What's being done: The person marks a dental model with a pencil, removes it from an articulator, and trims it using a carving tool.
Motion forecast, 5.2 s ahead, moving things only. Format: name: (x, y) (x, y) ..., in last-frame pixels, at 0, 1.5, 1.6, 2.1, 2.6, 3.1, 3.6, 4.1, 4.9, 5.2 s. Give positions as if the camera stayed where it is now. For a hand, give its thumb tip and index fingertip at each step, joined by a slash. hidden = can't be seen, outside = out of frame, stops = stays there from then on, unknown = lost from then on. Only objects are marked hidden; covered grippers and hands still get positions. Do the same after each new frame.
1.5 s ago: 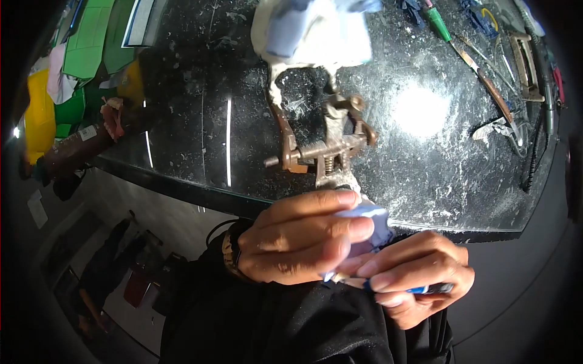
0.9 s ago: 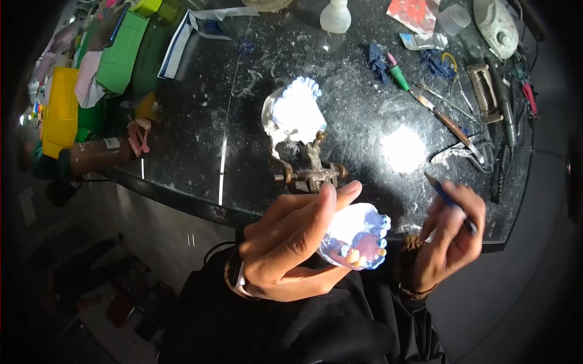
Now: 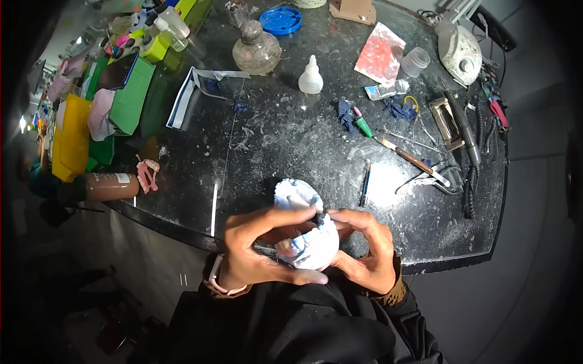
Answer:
wooden-handled carving knife: (414, 161) (411, 281) (409, 282) (371, 280) (368, 277) (388, 272) (349, 285) (338, 285) (325, 299) (351, 299)
blue dental model with pink denture: (308, 244) (349, 254) (349, 255) (346, 252) (344, 250) (326, 259) (295, 282) (296, 286) stops
blue dental model on articulator frame: (298, 197) (274, 239) (274, 240) (271, 241) (271, 240) (281, 223) (280, 219) (287, 218) (284, 214) (280, 213)
left hand: (323, 277)/(313, 209) (368, 246)/(359, 234) (368, 246)/(359, 234) (358, 244)/(358, 228) (361, 238)/(355, 223) (355, 279)/(353, 215) (311, 291)/(320, 232) (308, 288)/(325, 239) (321, 300)/(329, 242) (322, 294)/(331, 242)
right hand: (316, 263)/(331, 213) (398, 285)/(378, 254) (396, 285)/(378, 254) (377, 279)/(377, 252) (376, 274)/(378, 250) (380, 272)/(383, 245) (348, 281)/(349, 262) (342, 277)/(337, 264) (348, 291)/(326, 281) (360, 285)/(334, 281)

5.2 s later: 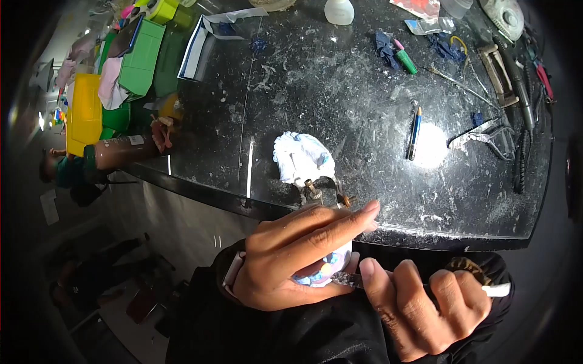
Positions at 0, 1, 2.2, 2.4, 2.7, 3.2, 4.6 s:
wooden-handled carving knife: (390, 283) (364, 279) (371, 275) (373, 264) (367, 261) (369, 263) (361, 271)
blue dental model with pink denture: (324, 264) (329, 262) (321, 259) (318, 259) (318, 260) (313, 259) (319, 253)
blue dental model on articulator frame: (303, 158) (302, 150) (303, 147) (305, 147) (304, 146) (301, 145) (300, 143)
left hand: (353, 272)/(373, 202) (357, 243)/(371, 194) (352, 255)/(367, 197) (341, 261)/(366, 198) (342, 259)/(362, 199) (341, 262)/(357, 201) (358, 247)/(359, 182)
right hand: (406, 267)/(373, 261) (406, 268)/(378, 254) (387, 265)/(384, 243) (388, 256)/(380, 234) (395, 257)/(372, 235) (380, 259)/(367, 238) (385, 262)/(369, 241)

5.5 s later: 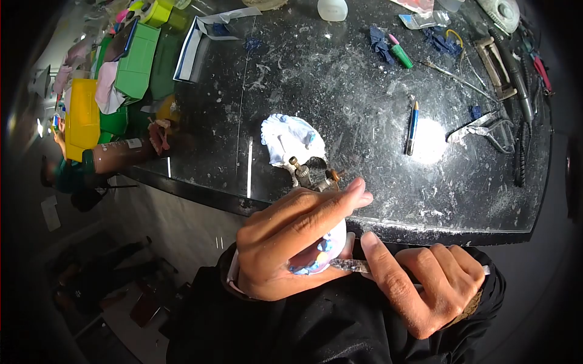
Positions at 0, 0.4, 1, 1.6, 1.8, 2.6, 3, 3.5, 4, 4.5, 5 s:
wooden-handled carving knife: (364, 267) (361, 267) (390, 288) (381, 292) (356, 286) (344, 174) (341, 174) (345, 173) (338, 195) (330, 200) (332, 207)
blue dental model with pink denture: (319, 250) (322, 251) (319, 268) (313, 246) (296, 214) (291, 182) (296, 181) (302, 177) (308, 179) (313, 192) (317, 198)
blue dental model on articulator frame: (292, 140) (292, 139) (310, 129) (343, 128) (365, 153) (339, 270) (342, 272) (341, 265) stops
left hand: (354, 241)/(356, 176) (355, 234)/(357, 174) (338, 265)/(357, 205) (315, 284)/(302, 187) (284, 302)/(265, 166) (252, 146)/(295, 155) (259, 152)/(307, 157) (268, 147)/(313, 153) (278, 149)/(317, 162) (283, 158)/(327, 173) (287, 156)/(333, 176)
right hand: (381, 253)/(375, 233) (383, 252)/(374, 233) (365, 263)/(352, 255) (350, 256)/(343, 253) (330, 244)/(311, 234) (375, 204)/(341, 168) (371, 198)/(341, 168) (369, 199)/(345, 166) (372, 216)/(343, 186) (354, 220)/(339, 193) (348, 225)/(343, 203)

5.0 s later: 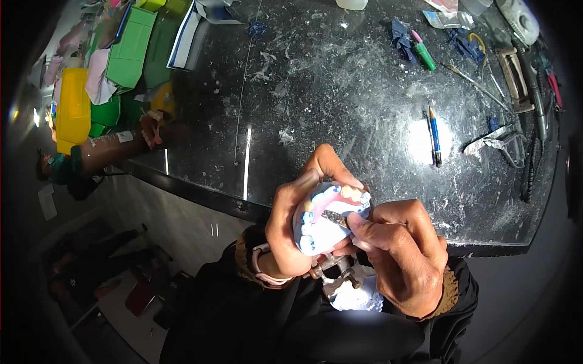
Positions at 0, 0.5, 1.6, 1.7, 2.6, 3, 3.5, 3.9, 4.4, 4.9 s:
wooden-handled carving knife: (341, 219) (348, 218) (417, 150) (424, 149) (445, 158) stops
blue dental model with pink denture: (328, 217) (332, 217) (331, 255) (338, 268) (377, 310) (385, 306) (456, 295) (422, 301) (331, 261) (206, 273)
blue dental model on articulator frame: (355, 293) (362, 295) (349, 306) (358, 312) hidden hidden (383, 240) (427, 211) (372, 177) (334, 232)
left hand: (295, 165)/(348, 192) (303, 168)/(350, 187) (294, 205)/(358, 219) (304, 222)/(368, 228) (338, 312)/(392, 255) (365, 309)/(395, 252) (444, 334)/(466, 218) (425, 299)/(450, 208) (363, 272)/(321, 214) (242, 310)/(183, 233)
right hand: (358, 243)/(356, 222) (365, 240)/(369, 213) (431, 171)/(430, 156) (425, 181)/(437, 164) (365, 336)/(411, 288) (404, 288)/(431, 259) (445, 338)/(514, 262) (426, 349)/(527, 274) (368, 294)/(408, 228) (325, 261)/(315, 189)

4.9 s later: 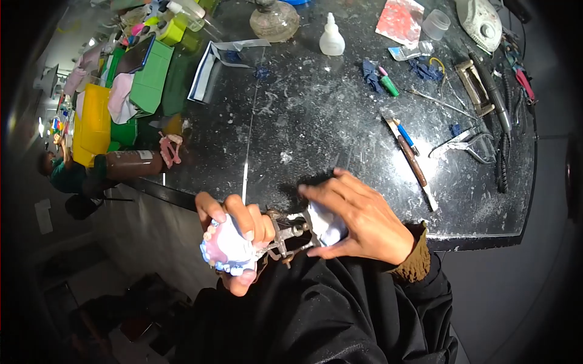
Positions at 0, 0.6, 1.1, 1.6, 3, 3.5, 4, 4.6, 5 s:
blue dental model with pink denture: (230, 246) (255, 286) (254, 312) (288, 306) (222, 205) (224, 188) (291, 225) (306, 210) (305, 202)
blue dental model on articulator frame: (326, 224) (345, 252) (347, 267) (371, 240) (341, 260) (367, 211) (356, 164) stops
left hand: (257, 278)/(214, 216) (293, 305)/(260, 271) (296, 327)/(258, 304) (304, 308)/(306, 281) (146, 211)/(223, 173) (158, 161)/(241, 154) (296, 288)/(315, 181) (302, 264)/(332, 182) (292, 251)/(344, 181)
right hand: (321, 250)/(309, 190) (331, 264)/(342, 219) (333, 278)/(342, 238) (376, 241)/(366, 210) (317, 253)/(352, 247) (342, 217)/(377, 198) (340, 191)/(372, 158) (423, 174)/(422, 156) (425, 170)/(425, 155)

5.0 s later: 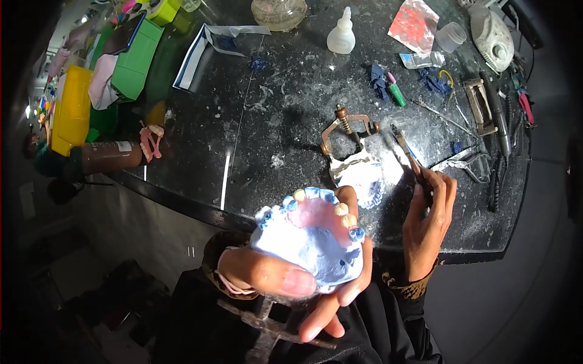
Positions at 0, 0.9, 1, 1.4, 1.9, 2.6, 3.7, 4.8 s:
wooden-handled carving knife: (416, 167) (432, 208) (421, 233) (423, 243) (439, 236) (436, 231) (437, 210) (438, 161)
blue dental model with pink denture: (310, 237) (331, 223) (333, 225) (336, 240) (343, 252) (347, 261) (351, 254) (371, 210)
left hand: (294, 291)/(354, 213) (352, 272)/(354, 196) (361, 271)/(351, 195) (365, 283)/(352, 201) (366, 292)/(355, 216) (366, 295)/(360, 224) (362, 295)/(367, 217) (381, 262)/(389, 185)
right hand: (425, 188)/(427, 173) (424, 214)/(435, 195) (414, 236)/(428, 224) (411, 250)/(428, 234) (424, 241)/(447, 218) (420, 236)/(444, 210) (425, 218)/(442, 189) (440, 169)/(443, 147)

